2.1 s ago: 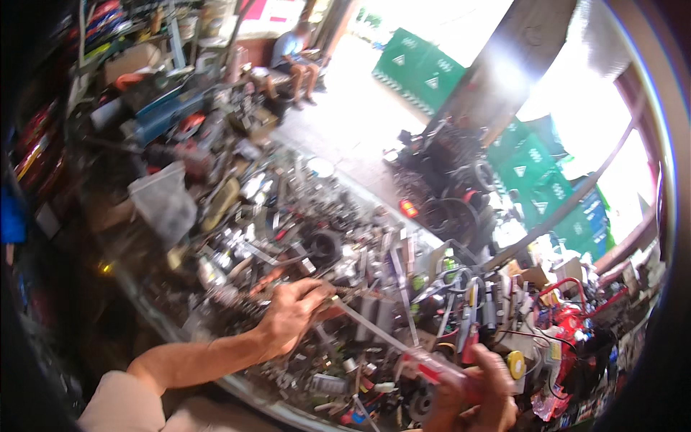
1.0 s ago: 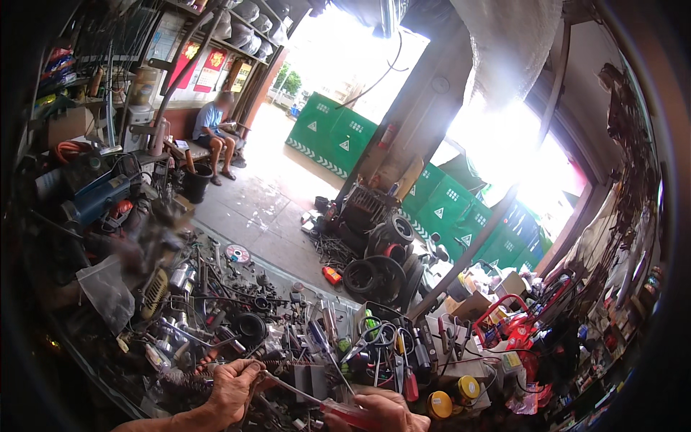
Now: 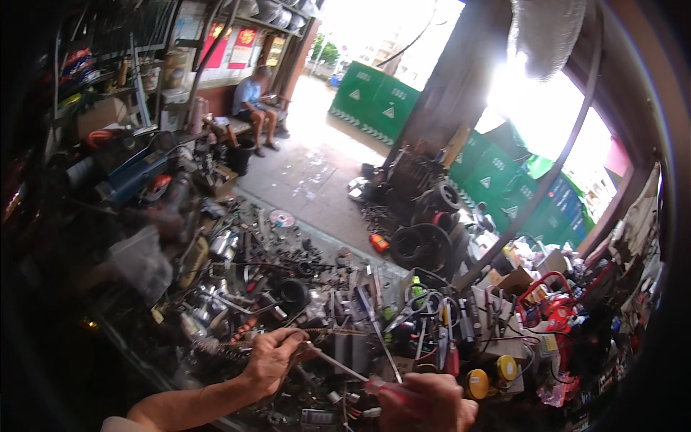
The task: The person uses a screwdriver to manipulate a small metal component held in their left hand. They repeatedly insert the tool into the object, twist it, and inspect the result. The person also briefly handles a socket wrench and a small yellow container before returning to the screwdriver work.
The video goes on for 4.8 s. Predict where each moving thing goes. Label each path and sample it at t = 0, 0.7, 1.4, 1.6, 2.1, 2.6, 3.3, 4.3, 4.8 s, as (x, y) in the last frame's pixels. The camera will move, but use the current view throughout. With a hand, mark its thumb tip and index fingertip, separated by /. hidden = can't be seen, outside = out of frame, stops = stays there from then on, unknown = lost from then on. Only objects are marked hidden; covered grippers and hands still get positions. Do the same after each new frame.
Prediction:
red-handled screwdriver: (371, 383) (365, 377) (348, 383) (357, 380) (361, 378) (354, 380) (349, 380) stops
right hand: (385, 387)/(414, 371) (386, 377)/(418, 357) (358, 400)/(395, 376) (368, 384)/(404, 369) (378, 377)/(404, 365) (367, 386)/(400, 367) (367, 388)/(394, 375) (359, 398)/(383, 374) (358, 388)/(390, 372)

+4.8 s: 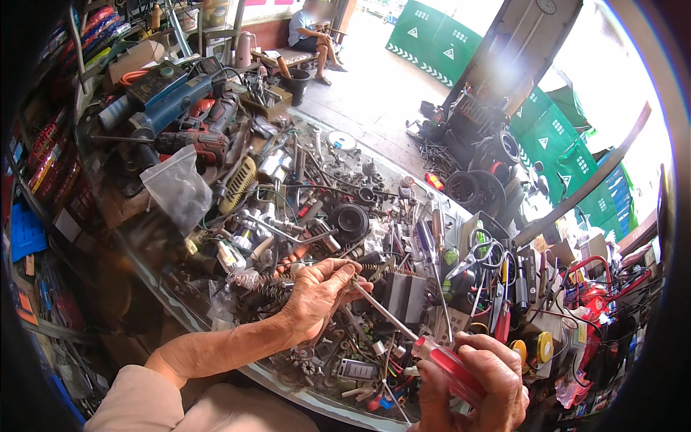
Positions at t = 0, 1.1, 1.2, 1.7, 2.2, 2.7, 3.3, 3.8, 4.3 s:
red-handled screwdriver: (419, 341) (429, 334) (437, 336) (462, 341) (484, 340) (496, 345) (494, 342) (490, 334) (490, 343)
small metal screw fitting: (354, 282) (353, 278) (354, 273) (360, 275) (368, 284) (373, 286) (374, 286) (372, 283) (378, 289)
left hand: (351, 268)/(360, 270) (348, 266)/(355, 270) (347, 265)/(355, 270) (352, 274)/(361, 270) (360, 281)/(370, 277) (361, 283)/(372, 282) (363, 284)/(372, 284) (362, 281)/(371, 281) (365, 285)/(373, 286)
right hand: (429, 352)/(477, 338) (431, 360)/(465, 345) (437, 363)/(468, 347) (458, 362)/(495, 349) (492, 346)/(534, 341) (510, 359)/(554, 332) (516, 342)/(548, 327) (503, 340)/(538, 327) (505, 345)/(543, 331)

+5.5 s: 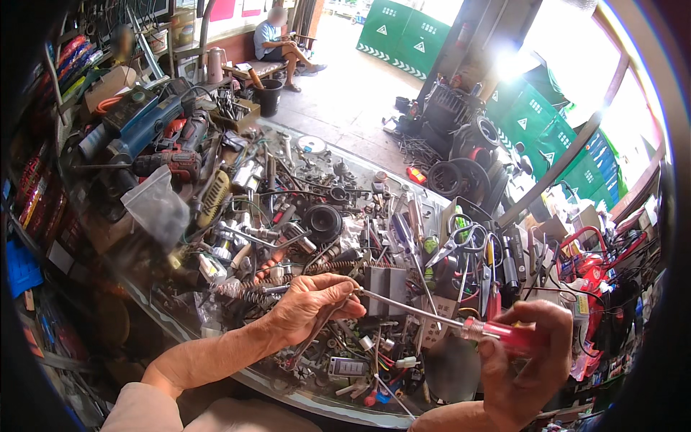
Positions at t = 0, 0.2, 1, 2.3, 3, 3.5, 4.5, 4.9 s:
red-handled screwdriver: (462, 326) (463, 327) (480, 333) (464, 330) (460, 316) (450, 321) (429, 316) (452, 314)
small metal screw fitting: (358, 291) (357, 293) (350, 288) (344, 285) (352, 287) (360, 288) stops
slim steel wrench: (317, 326) (317, 327) hidden (316, 324) (317, 323) (322, 327) (329, 318) (323, 320)
left hand: (345, 286)/(356, 288) (345, 288)/(356, 289) (334, 279)/(338, 281) (336, 279)/(343, 281) (340, 282)/(351, 284) (346, 282)/(357, 282) (353, 276)/(363, 279) (348, 278)/(358, 283)
right hand: (484, 328)/(525, 306) (498, 312)/(530, 307) (462, 328)/(505, 304) (460, 348)/(502, 310) (484, 306)/(521, 289) (481, 327)/(519, 286) (482, 330)/(515, 288) (489, 327)/(510, 292)

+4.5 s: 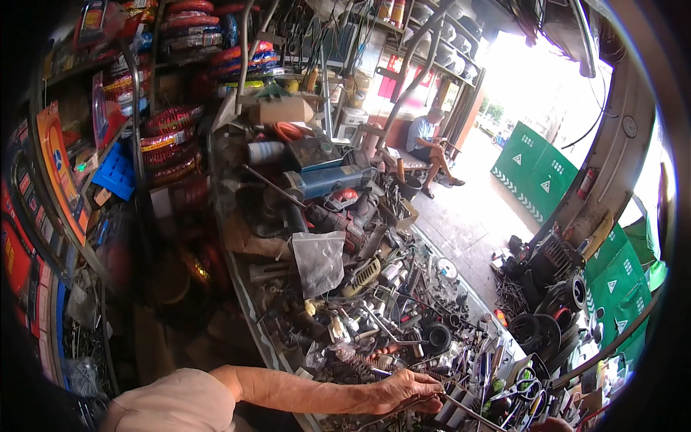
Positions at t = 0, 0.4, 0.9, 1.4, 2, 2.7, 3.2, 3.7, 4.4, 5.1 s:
red-handled screwdriver: (491, 424) (505, 427) (509, 427) (505, 429) (505, 428) (504, 428) (511, 421) (530, 420) hidden hidden
small metal screw fitting: (443, 393) (441, 393) (435, 390) (436, 392) (436, 391) (436, 392) (441, 387) (443, 385) (458, 368) (454, 382)
slim steel wrench: (398, 408) (396, 407) (394, 406) (392, 407) (393, 407) (392, 408) (396, 408) (390, 410) (407, 403) (400, 423)
left hand: (438, 386)/(442, 391) (436, 386)/(439, 392) (432, 383)/(436, 388) (433, 384)/(436, 389) (431, 384)/(437, 389) (432, 384)/(435, 390) (432, 382)/(442, 385) (432, 389)/(443, 386) (452, 370)/(458, 364) (447, 386)/(451, 378)
right hand: outside/(550, 419) outside/(546, 421) outside/(552, 420) outside/(547, 424) (534, 422)/(558, 420) outside/(550, 419) (534, 421)/(561, 412) (552, 422)/(572, 419) unknown

